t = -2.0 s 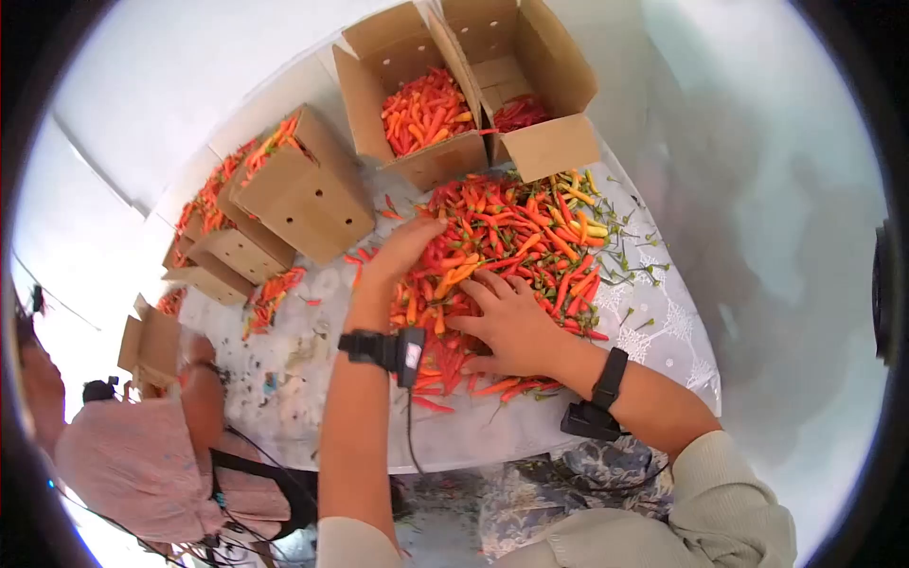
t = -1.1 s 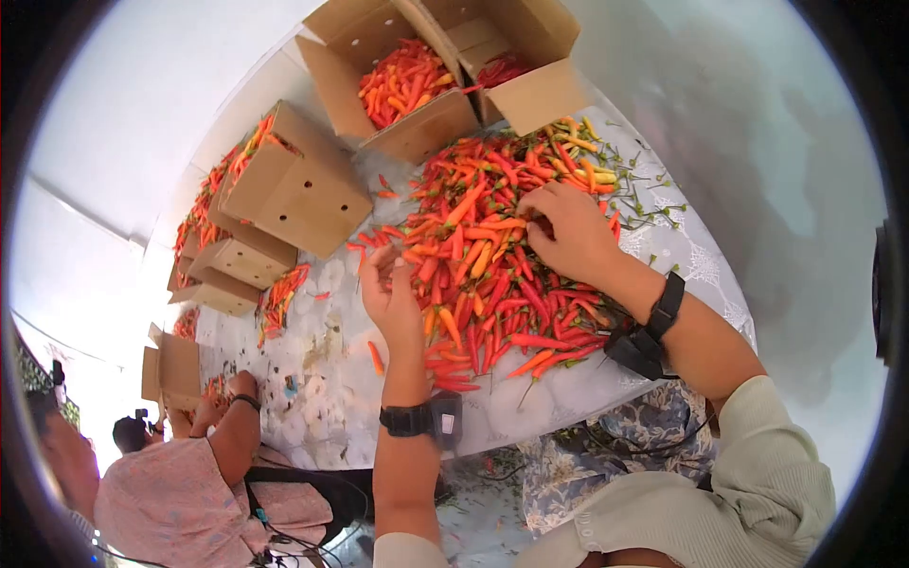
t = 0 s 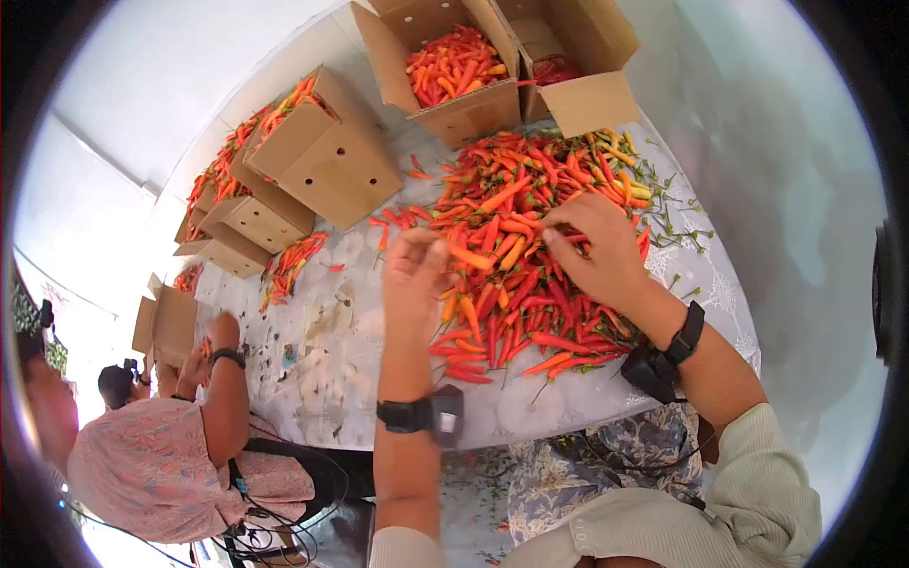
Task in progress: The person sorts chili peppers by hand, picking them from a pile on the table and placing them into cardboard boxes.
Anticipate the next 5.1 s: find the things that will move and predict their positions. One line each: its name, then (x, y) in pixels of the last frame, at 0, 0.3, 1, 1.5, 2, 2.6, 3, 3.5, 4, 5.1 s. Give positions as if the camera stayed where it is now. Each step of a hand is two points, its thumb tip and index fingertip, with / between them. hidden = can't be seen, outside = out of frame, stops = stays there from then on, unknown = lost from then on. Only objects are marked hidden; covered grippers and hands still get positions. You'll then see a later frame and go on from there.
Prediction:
bunch of orange chili peppers: (467, 257) (519, 258) (445, 255) (473, 286) (490, 285) (504, 307) (485, 283) (442, 277) (475, 290) (481, 288)
left hand: (439, 245)/(432, 237) (495, 260)/(485, 251) (458, 252)/(451, 242) (507, 264)/(498, 255) (512, 276)/(518, 275) (530, 304)/(533, 311) (507, 276)/(512, 276) (470, 258)/(468, 261) (473, 261)/(490, 275) (503, 276)/(510, 279)
right hand: (552, 235)/(556, 224) (536, 265)/(535, 242) (527, 240)/(524, 227) (536, 253)/(540, 238) (527, 271)/(524, 259) (536, 283)/(541, 287) (580, 210)/(581, 202) (543, 240)/(537, 218) (528, 281)/(516, 271) (577, 205)/(578, 200)

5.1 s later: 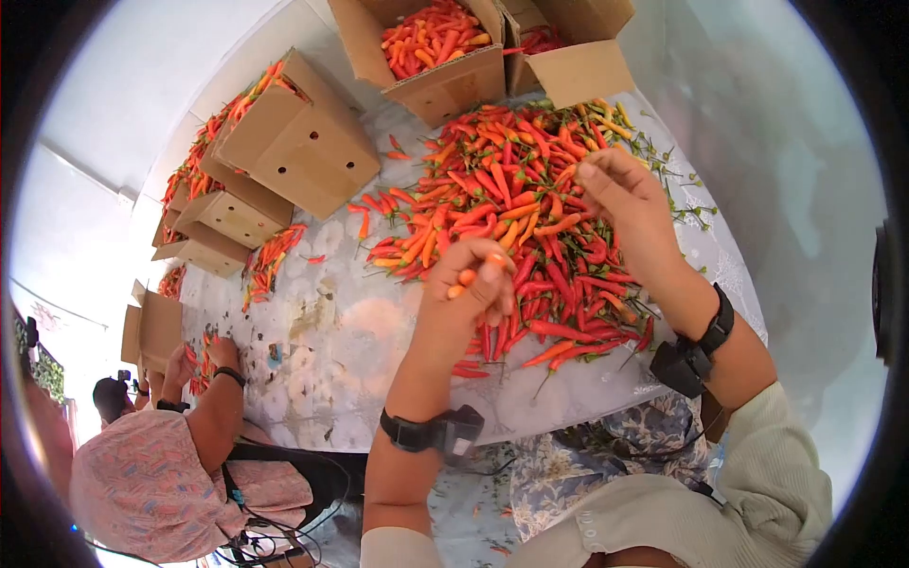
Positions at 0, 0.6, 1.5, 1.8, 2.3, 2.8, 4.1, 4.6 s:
bunch of orange chili peppers: (473, 277) (366, 266) (468, 278) (471, 280) (475, 287) (478, 292) (443, 259) (457, 249)
left hand: (498, 263)/(506, 265) (335, 249)/(352, 243) (509, 277)/(501, 260) (512, 281)/(509, 271) (513, 296)/(512, 285) (511, 298)/(512, 290) (463, 248)/(469, 242) (476, 242)/(475, 234)
right hand: (578, 179)/(578, 174) (558, 188)/(549, 176) (526, 271)/(519, 257) (528, 274)/(530, 263) (521, 270)/(526, 283) (520, 267)/(522, 291) (507, 238)/(502, 222) (505, 275)/(512, 257)

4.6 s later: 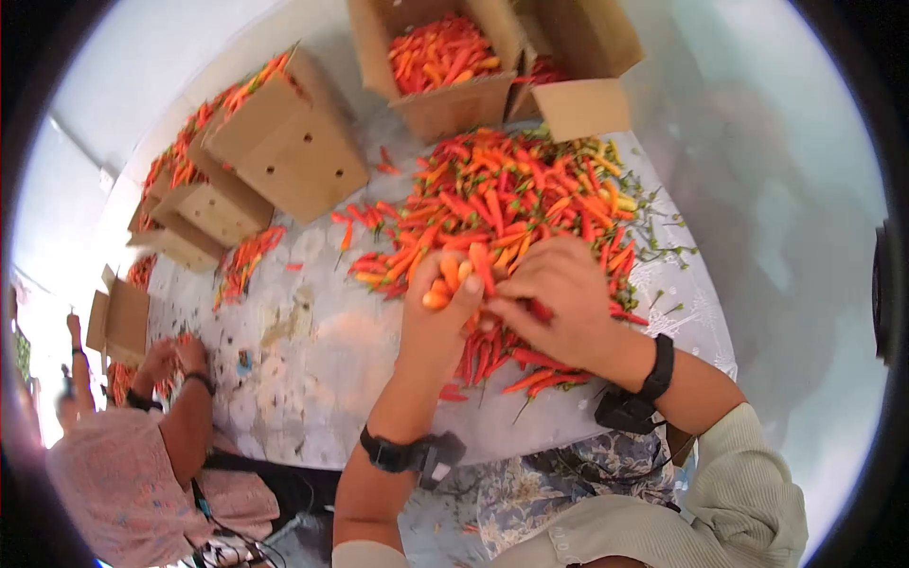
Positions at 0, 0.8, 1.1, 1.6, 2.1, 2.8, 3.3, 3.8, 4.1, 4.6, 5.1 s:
bunch of orange chili peppers: (453, 275) (473, 306) (459, 296) (415, 285) (454, 289) (482, 316) (434, 286) (407, 291) (411, 282) (455, 298) (477, 312)
left hand: (474, 270)/(471, 261) (505, 313)/(505, 295) (491, 299)/(488, 283) (452, 272)/(443, 269) (480, 281)/(478, 264) (513, 323)/(513, 302) (422, 268)/(450, 269) (386, 255)/(406, 254) (427, 266)/(426, 267) (494, 292)/(486, 278) (517, 317)/(505, 291)
right hand: (498, 305)/(509, 289) (521, 313)/(528, 298) (530, 279)/(534, 260) (518, 273)/(521, 251) (508, 303)/(510, 289) (525, 295)/(526, 298) (561, 225)/(567, 209) (516, 268)/(512, 248) (511, 275)/(506, 257) (522, 286)/(522, 273) (523, 290)/(527, 289)

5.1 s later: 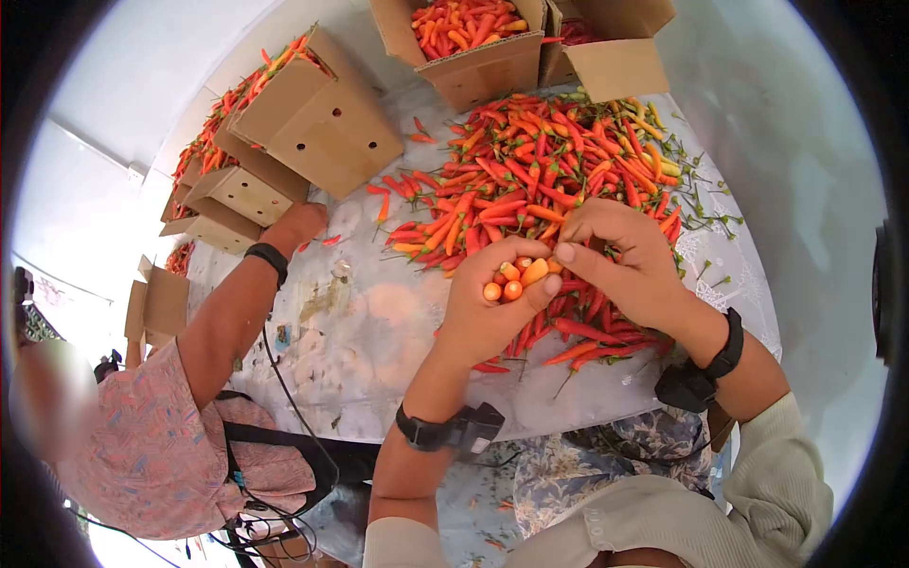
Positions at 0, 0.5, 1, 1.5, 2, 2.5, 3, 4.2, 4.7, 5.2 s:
bunch of orange chili peppers: (517, 278) (472, 254) (466, 251) (485, 252) (505, 271) (516, 277) (476, 250) (495, 259) (464, 245) (484, 251)
left hand: (559, 283)/(546, 256) (503, 250)/(495, 226) (503, 242)/(497, 239) (523, 246)/(517, 232) (547, 275)/(542, 260) (552, 281)/(545, 261) (500, 243)/(495, 227) (533, 259)/(515, 228) (476, 239)/(480, 220) (511, 244)/(513, 232)
right hand: (565, 254)/(570, 254) (628, 166)/(627, 155) (569, 220)/(570, 202) (553, 270)/(550, 249) (558, 259)/(561, 256) (560, 247)/(562, 263) (617, 183)/(617, 162) (561, 267)/(558, 243) (589, 231)/(577, 211) (575, 260)/(565, 247)

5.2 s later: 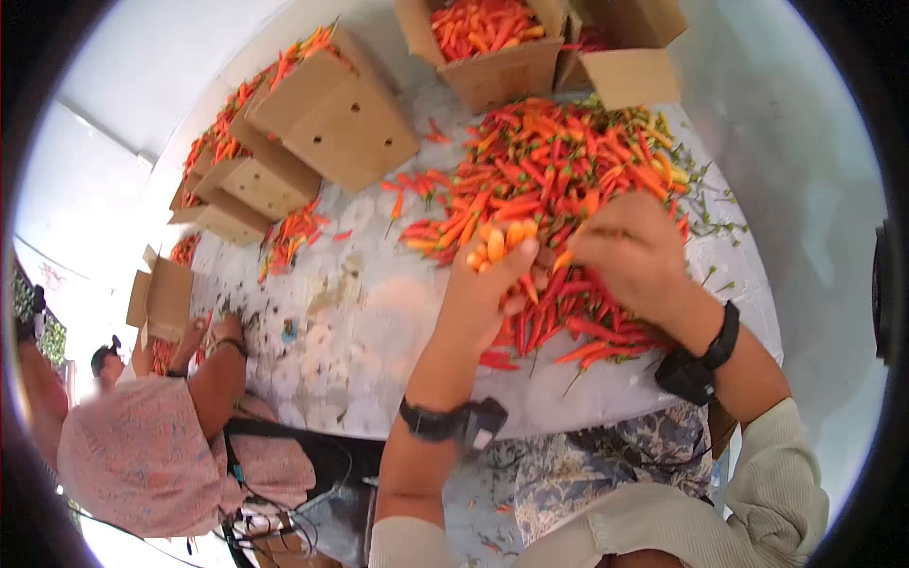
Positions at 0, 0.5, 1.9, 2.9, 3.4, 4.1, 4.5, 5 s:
bunch of orange chili peppers: (501, 247) (512, 252) (527, 265) (483, 236) (494, 240) (533, 258) (512, 242) (489, 242)
left hand: (528, 241)/(530, 230) (550, 266)/(535, 233) (565, 286)/(549, 242) (497, 233)/(502, 219) (508, 238)/(521, 225) (566, 272)/(558, 256) (547, 257)/(537, 239) (520, 250)/(517, 229)
right hand: (590, 259)/(581, 244) (581, 272)/(572, 260) (578, 248)/(575, 272) (584, 225)/(587, 209) (588, 239)/(586, 228) (588, 258)/(592, 251) (623, 201)/(632, 197) (594, 233)/(610, 228)

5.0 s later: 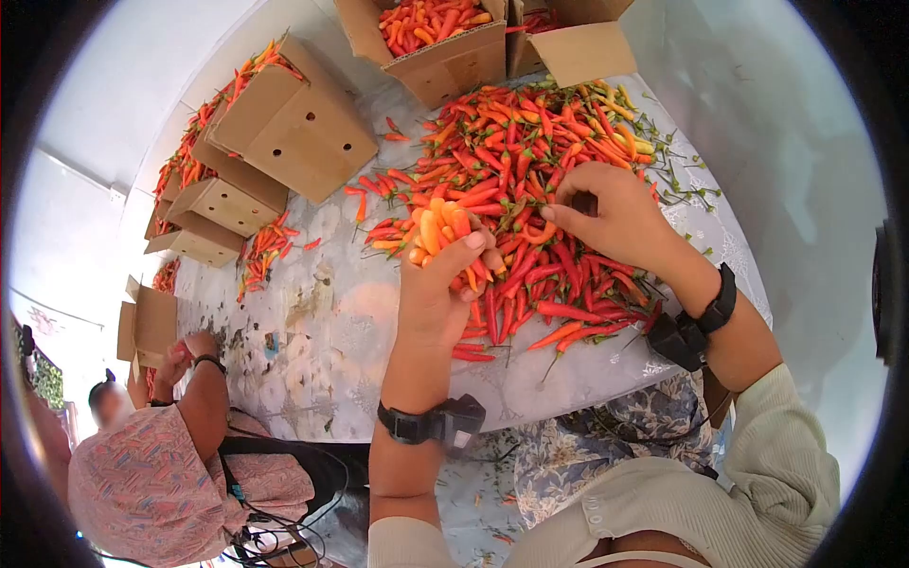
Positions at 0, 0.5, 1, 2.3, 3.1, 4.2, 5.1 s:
bunch of orange chili peppers: (443, 234) (458, 234) (468, 234) (408, 230) (381, 227) (398, 225) (404, 231)
left hand: (475, 238)/(471, 217) (496, 242)/(486, 225) (507, 241)/(496, 226) (440, 237)/(427, 210) (419, 225)/(396, 210) (428, 224)/(420, 203) (437, 226)/(432, 220)
right hand: (553, 212)/(570, 206) (551, 228)/(564, 214) (538, 228)/(536, 218) (538, 224)/(516, 208) (518, 232)/(502, 226) (835, 283)/(836, 281) (553, 231)/(555, 205)

